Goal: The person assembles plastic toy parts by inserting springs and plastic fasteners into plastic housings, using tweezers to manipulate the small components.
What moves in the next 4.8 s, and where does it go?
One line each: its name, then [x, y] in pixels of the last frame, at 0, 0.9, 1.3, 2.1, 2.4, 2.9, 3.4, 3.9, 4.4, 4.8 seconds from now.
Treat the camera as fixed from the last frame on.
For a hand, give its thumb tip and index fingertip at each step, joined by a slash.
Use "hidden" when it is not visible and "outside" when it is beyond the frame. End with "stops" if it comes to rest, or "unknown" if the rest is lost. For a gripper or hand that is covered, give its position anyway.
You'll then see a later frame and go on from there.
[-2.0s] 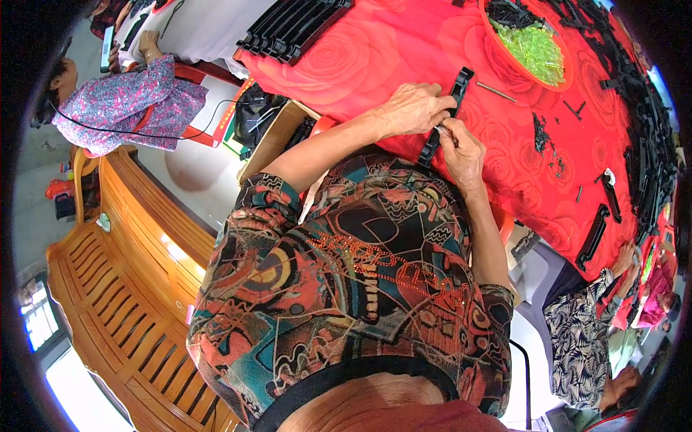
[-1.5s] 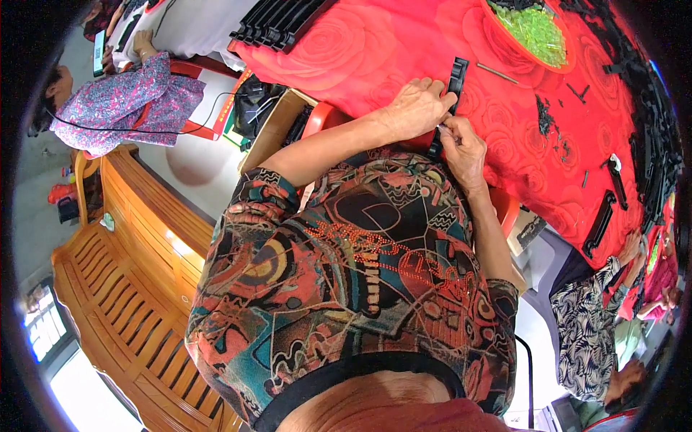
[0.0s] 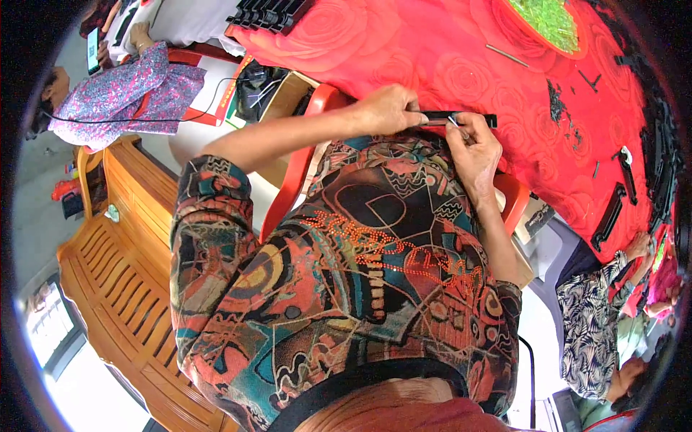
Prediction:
long black plastic housing: [441, 119] [450, 123] [455, 120] [462, 117] [462, 118] [461, 106] stops
small dark flat strip: [437, 123] [459, 127] [456, 125] hidden hidden hidden hidden hidden hidden hidden
thin metal pin tool: [453, 122] [488, 112] [487, 108] [459, 115] [477, 114] [484, 103] [480, 101] [478, 92] [474, 88] [481, 96]
left hand: [424, 120]/[409, 115] [447, 128]/[428, 131] [443, 126]/[440, 118] [466, 120]/[449, 117] [469, 124]/[448, 121] [468, 112]/[447, 107] stops
right hand: [452, 128]/[459, 121] [483, 116]/[497, 119] [483, 119]/[498, 121] [463, 122]/[476, 119] [480, 119]/[493, 122] [483, 110]/[503, 112] [479, 109]/[497, 112] [485, 104]/[497, 105] [490, 97]/[493, 99] [482, 108]/[498, 107]

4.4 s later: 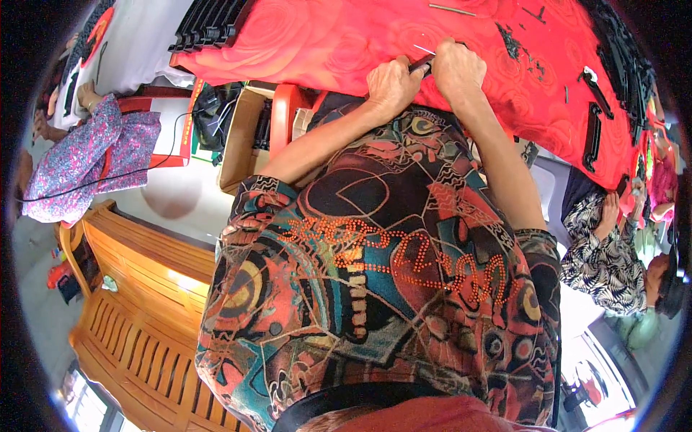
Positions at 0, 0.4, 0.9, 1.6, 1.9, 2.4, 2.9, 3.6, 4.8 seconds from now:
long black plastic housing: [418, 66] [421, 67] [421, 69] [425, 60] [402, 26] [394, 13] stops
small dark flat strip: hidden hidden hidden hidden [449, 42] [469, 41] [465, 48] [468, 61] [476, 57]
thin metal pin tool: [425, 50] [434, 56] [433, 60] [430, 58] [475, 39] [504, 46] hidden hidden [516, 63]
left hand: [425, 69]/[404, 71] [424, 74]/[405, 71] [422, 75]/[405, 71] [425, 67]/[406, 69] [397, 32]/[389, 21] [441, 28]/[441, 27] [454, 41]/[451, 43] [456, 44]/[456, 53] [455, 42]/[459, 52]
right hand: [443, 53]/[447, 55] [438, 67]/[454, 61] [442, 68]/[451, 68] [440, 58]/[450, 59] [450, 42]/[451, 49] [478, 45]/[473, 46] [469, 51]/[465, 52] [470, 60]/[468, 38] [486, 54]/[482, 43]

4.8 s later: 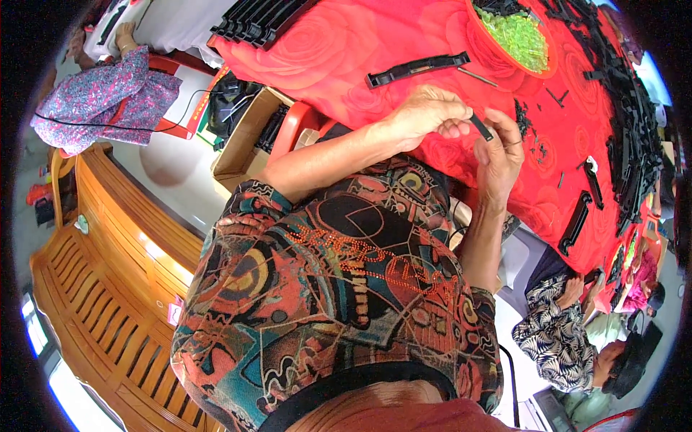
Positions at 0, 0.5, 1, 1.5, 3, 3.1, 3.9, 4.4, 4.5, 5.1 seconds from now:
long black plastic housing: [417, 67] [417, 67] [417, 67] [417, 67] [430, 94] [429, 95] [430, 104] [429, 110] stops
small dark flat strip: [481, 127] [480, 123] [469, 115] [458, 109] [477, 130] [476, 130] [471, 146] [464, 153] [463, 153] [456, 155]
thin metal pin tool: [517, 143] [508, 133] [496, 125] [484, 118] [504, 135] [503, 135] [499, 152] [492, 159] [490, 159] [483, 163]
left hand: [466, 108]/[467, 118] [467, 119]/[467, 134] [464, 109]/[464, 113] [449, 104]/[449, 107] [403, 114]/[411, 93] [403, 113]/[410, 92] [388, 121]/[402, 114] [378, 127]/[395, 120] [377, 129]/[393, 119] [400, 138]/[419, 123]
right hand: [491, 128]/[491, 116] [479, 127]/[481, 124] [467, 126]/[468, 123] [467, 120]/[466, 119] [487, 135]/[489, 141] [487, 136]/[489, 142] [480, 152]/[482, 156] [473, 159]/[475, 164] [471, 159]/[473, 165] [467, 162]/[468, 165]

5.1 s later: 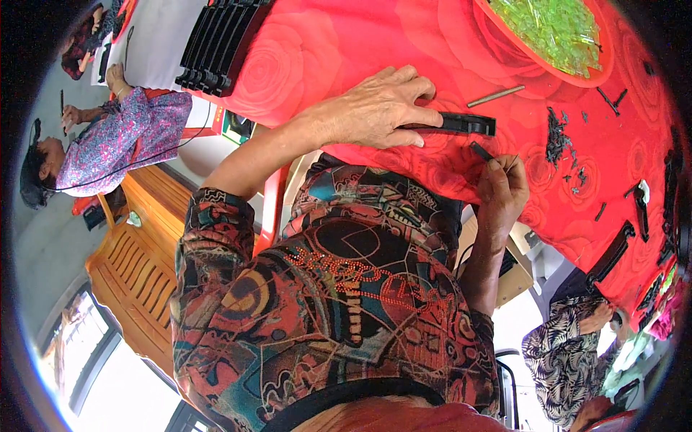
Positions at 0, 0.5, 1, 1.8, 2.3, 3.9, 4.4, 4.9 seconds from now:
long black plastic housing: [438, 122] [434, 124] [432, 115] [429, 124] [434, 120] [428, 110] [434, 100] [441, 97]
thin metal pin tool: [512, 162] [511, 161] [509, 160] [510, 160] [509, 160] [513, 153] stops
left hand: [415, 141]/[435, 121] [416, 140]/[435, 125] [420, 137]/[435, 115] [418, 144]/[425, 109] [422, 139]/[436, 122] [400, 127]/[397, 110] [413, 119]/[423, 111] [424, 118]/[429, 108]

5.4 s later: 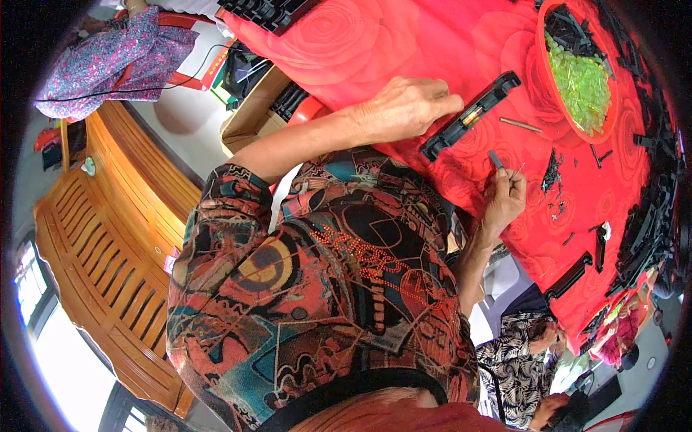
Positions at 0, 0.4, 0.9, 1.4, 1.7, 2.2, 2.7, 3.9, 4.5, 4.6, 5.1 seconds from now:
long black plastic housing: [471, 116] [472, 117] [471, 117] [469, 116] [461, 110] [457, 119] [454, 113] [462, 116] [471, 119] stops
small dark flat strip: [496, 161] [496, 161] [494, 161] [492, 160] [493, 160] [508, 156] [481, 134] hidden hidden hidden hidden
thin metal pin tool: [518, 171] [518, 170] [515, 170] [513, 169] [514, 168] [529, 164] [503, 133] [506, 121] stops
left hand: [440, 112]/[450, 104] [440, 142]/[455, 129] [439, 143]/[449, 129] [448, 113]/[471, 110] [447, 118]/[455, 112] [424, 110]/[436, 89] [426, 113]/[443, 93] [436, 117]/[450, 109] [444, 117]/[458, 114] [447, 117]/[459, 115] [450, 119]/[460, 111]
right hand: [500, 170]/[501, 174] [501, 170]/[502, 174] [499, 170]/[499, 177] [498, 168]/[498, 173] [500, 168]/[499, 173] [513, 163]/[513, 170] [485, 136]/[484, 143] [482, 127]/[491, 141] stops

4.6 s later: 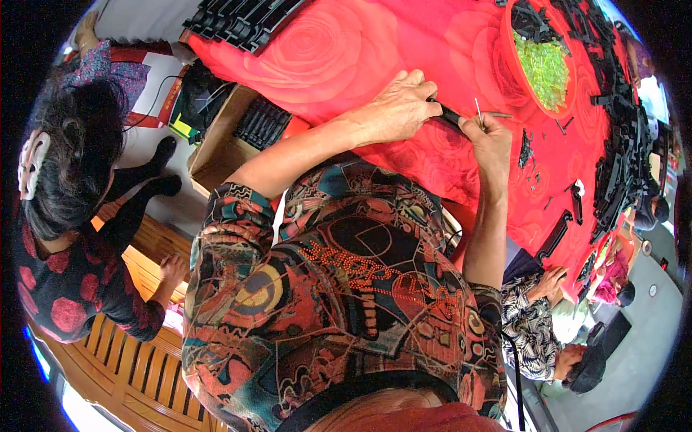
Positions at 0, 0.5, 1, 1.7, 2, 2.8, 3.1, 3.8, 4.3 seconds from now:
long black plastic housing: [447, 114] [446, 117] [440, 111] [441, 120] [445, 119] [444, 121] [444, 124] [441, 129] [447, 129]
thin metal pin tool: [479, 111] [479, 110] [476, 108] [474, 117] [485, 124] [484, 125] [482, 129] stops
left hand: [424, 116]/[434, 112] [428, 118]/[436, 109] [441, 116]/[434, 103] [442, 122]/[430, 107] [444, 121]/[435, 107] [432, 137]/[447, 126] stops
right hand: [463, 118]/[469, 131] [459, 116]/[468, 131] [455, 116]/[466, 130] [458, 127]/[468, 139] [463, 125]/[475, 141] [465, 128]/[476, 144] [463, 133]/[473, 149] [462, 133]/[472, 147] [472, 136]/[476, 150]

